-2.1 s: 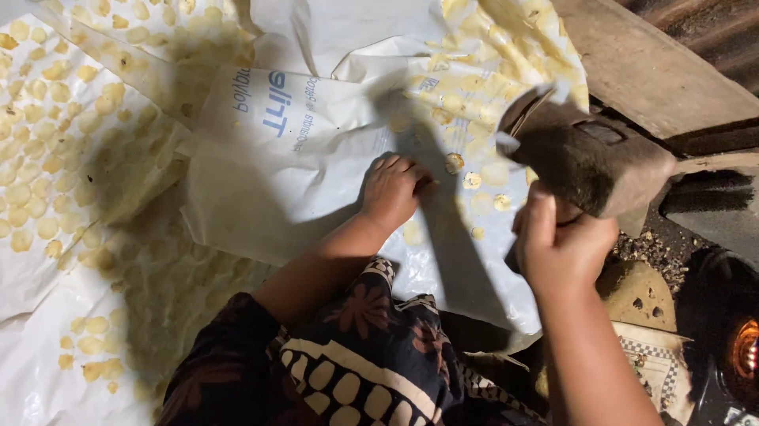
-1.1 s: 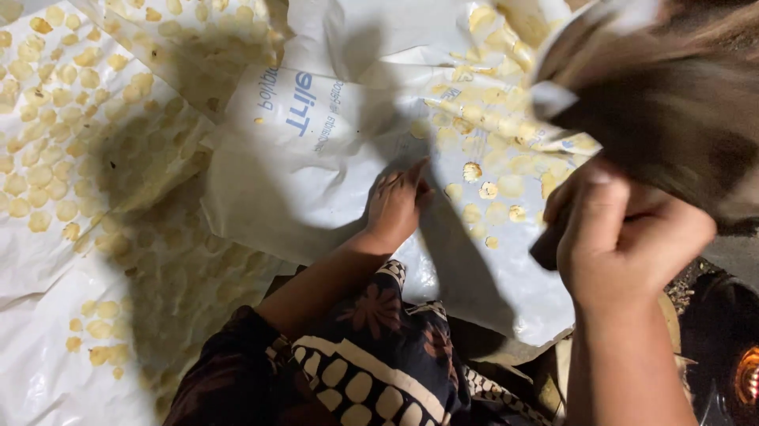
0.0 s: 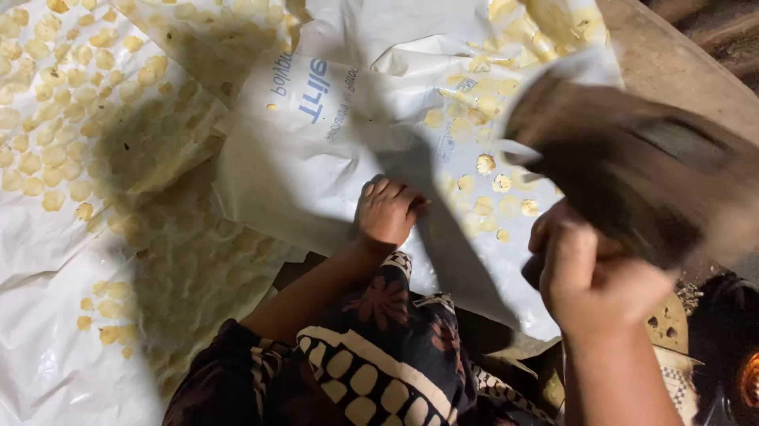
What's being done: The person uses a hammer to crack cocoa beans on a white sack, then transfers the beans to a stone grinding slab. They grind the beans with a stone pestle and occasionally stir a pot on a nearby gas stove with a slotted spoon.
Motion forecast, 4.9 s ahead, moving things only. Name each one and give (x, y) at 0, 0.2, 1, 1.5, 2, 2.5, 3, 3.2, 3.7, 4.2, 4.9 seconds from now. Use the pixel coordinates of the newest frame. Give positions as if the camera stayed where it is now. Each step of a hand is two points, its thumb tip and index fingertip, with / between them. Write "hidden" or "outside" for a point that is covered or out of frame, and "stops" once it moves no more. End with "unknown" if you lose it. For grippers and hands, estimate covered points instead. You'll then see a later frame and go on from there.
metal hammer with wooden handle: (623, 189) (448, 216) (471, 241) (471, 266) stops
flattened pale yellow chip: (502, 182) (502, 182) (502, 182) (502, 182) (502, 182) (497, 176) (492, 169) (490, 166) (528, 211) hidden hidden
flattened pale yellow chip: (529, 207) (529, 207) (529, 207) (534, 209) (513, 198) hidden hidden hidden hidden hidden hidden
left hand: (426, 208)/(417, 199) (402, 193)/(405, 174) (386, 191)/(399, 179) (487, 176)/(498, 157) (481, 166)/(481, 160) (483, 171)/(485, 158) (475, 179)/(484, 163) (477, 185)/(485, 172) (477, 163)/(481, 161) (619, 286)/(632, 282) (612, 417)/(608, 410)
right hand: (574, 220)/(571, 216) (439, 227)/(455, 236) (468, 260)/(483, 262) (538, 220)/(552, 211) (515, 201)/(521, 198) (494, 187)/(504, 177) (484, 183)/(496, 172) (486, 187)/(495, 175) (518, 215)/(517, 209) (617, 261)/(599, 265) outside

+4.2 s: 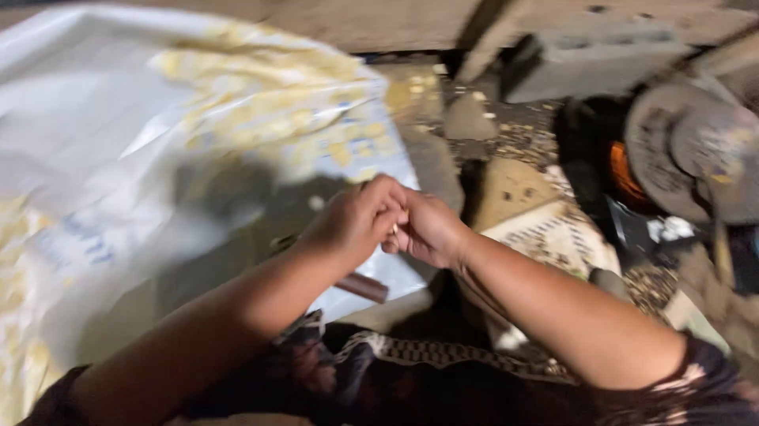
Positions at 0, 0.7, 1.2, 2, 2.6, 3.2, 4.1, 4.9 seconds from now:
slotted metal spoon with yellow mark and wooden handle: (712, 178) (712, 178) (712, 178) (712, 178) (712, 178) (712, 178) outside (742, 200)
left hand: (400, 213)/(402, 204) (534, 292)/(528, 288) (501, 292)/(492, 276) (517, 302)/(506, 290) (500, 249)/(496, 246) (539, 302)/(546, 272) (549, 301)/(558, 275) (542, 298)/(558, 273)
right hand: (387, 193)/(378, 206) (543, 351)/(533, 359) outside outside outside outside outside (732, 270)/(740, 251)

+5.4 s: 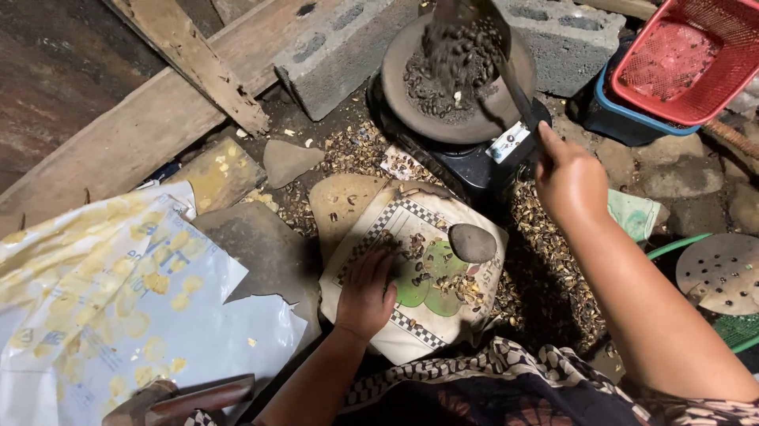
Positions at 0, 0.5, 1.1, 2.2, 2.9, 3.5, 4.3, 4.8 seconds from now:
round grey pounding stone: (472, 243) (472, 243) (469, 239) (435, 273) (433, 258) (418, 259) (428, 257) (421, 258)
slotted metal spoon with yellow mark and wooden handle: (498, 59) (509, 85) (483, 114) stops
left hand: (393, 281)/(391, 256) (390, 282)/(392, 259) (412, 281)/(407, 266) (394, 271)/(394, 263) (394, 271)/(392, 265) (399, 275)/(390, 258) (408, 273)/(402, 263) (386, 275)/(385, 262)
right hand: (542, 165)/(541, 127) (541, 152)/(543, 129) (464, 263)/(466, 240) (438, 297)/(435, 268) (429, 273)/(433, 245) (412, 281)/(408, 255) (426, 278)/(423, 246) (418, 278)/(419, 252)

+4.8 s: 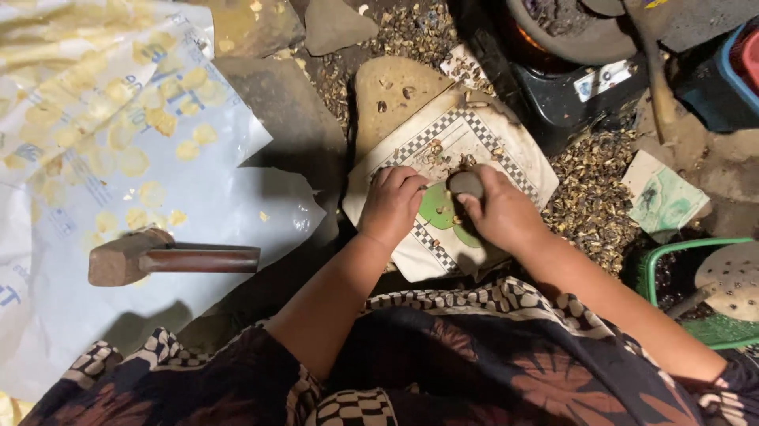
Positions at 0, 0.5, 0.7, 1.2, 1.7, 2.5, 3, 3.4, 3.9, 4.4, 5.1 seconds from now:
round grey pounding stone: (466, 186) (463, 189) (459, 191) (463, 185) (452, 183) (445, 183) (425, 182) (445, 181) (430, 166) (434, 176) (423, 171)
left hand: (421, 193)/(425, 179) (428, 199)/(431, 183) (418, 197)/(423, 183) (434, 203)/(433, 183) (409, 190)/(412, 180) (407, 189)/(411, 180) (403, 190)/(406, 176) (412, 186)/(407, 178) (396, 185)/(402, 176) (413, 188)/(407, 179) (395, 181)/(395, 173)
right hand: (459, 205)/(467, 178) (457, 209)/(464, 178) (455, 209)/(459, 177) (460, 209)/(463, 174) (448, 205)/(458, 177) (442, 208)/(452, 179) (429, 203)/(429, 172) (445, 207)/(447, 173) (429, 183)/(436, 153) (437, 196)/(439, 171) (427, 196)/(430, 167)

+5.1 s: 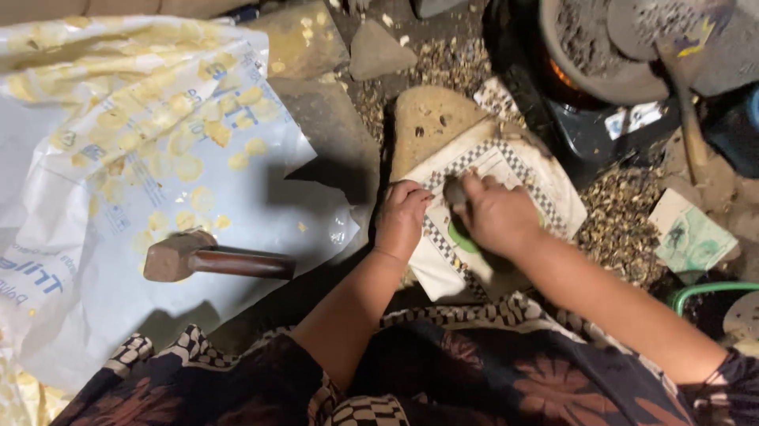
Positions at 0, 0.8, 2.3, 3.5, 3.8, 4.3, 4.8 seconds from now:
round grey pounding stone: (457, 193) (457, 186) (479, 174) (482, 165) stops
slotted metal spoon with yellow mark and wooden handle: (670, 62) (670, 62) (670, 62) (686, 46) (738, 44) (711, 51) (735, 55)
left hand: (430, 202)/(430, 193) (435, 201)/(433, 190) (432, 220)/(423, 186) (427, 221)/(423, 185) (428, 222)/(423, 186) (428, 222)/(424, 188) (436, 208)/(439, 188)
right hand: (462, 217)/(465, 190) (456, 203)/(466, 180) (511, 178)/(512, 153) (672, 139)/(679, 114) (705, 148)/(723, 109) (691, 156)/(705, 127) (714, 123)/(725, 101)

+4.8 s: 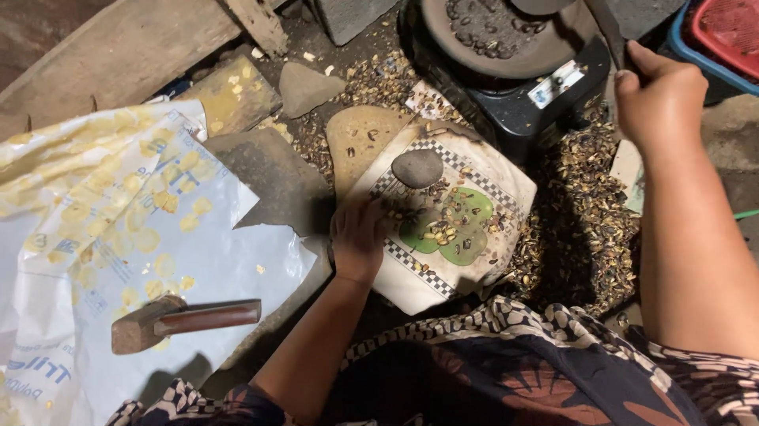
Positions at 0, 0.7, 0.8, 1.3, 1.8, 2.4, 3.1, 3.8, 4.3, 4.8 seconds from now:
slotted metal spoon with yellow mark and wooden handle: (593, 7) (472, 62) stops
left hand: (381, 218)/(378, 199) (377, 199)/(376, 198) (385, 204)/(389, 205) (396, 220)/(396, 218) (379, 207)/(383, 221) (433, 219)/(431, 214) (401, 226)/(403, 223) (405, 223)/(406, 233) (390, 200)/(391, 209) (389, 196)/(389, 210)
right hand: (620, 70)/(625, 46) (452, 245)/(452, 233) (452, 247)/(455, 233) (431, 245)/(431, 235) (428, 230)/(426, 222) (426, 206)/(432, 225) (453, 248)/(450, 241) (457, 243)/(464, 239) (449, 243)/(442, 237) (446, 254)/(442, 245)

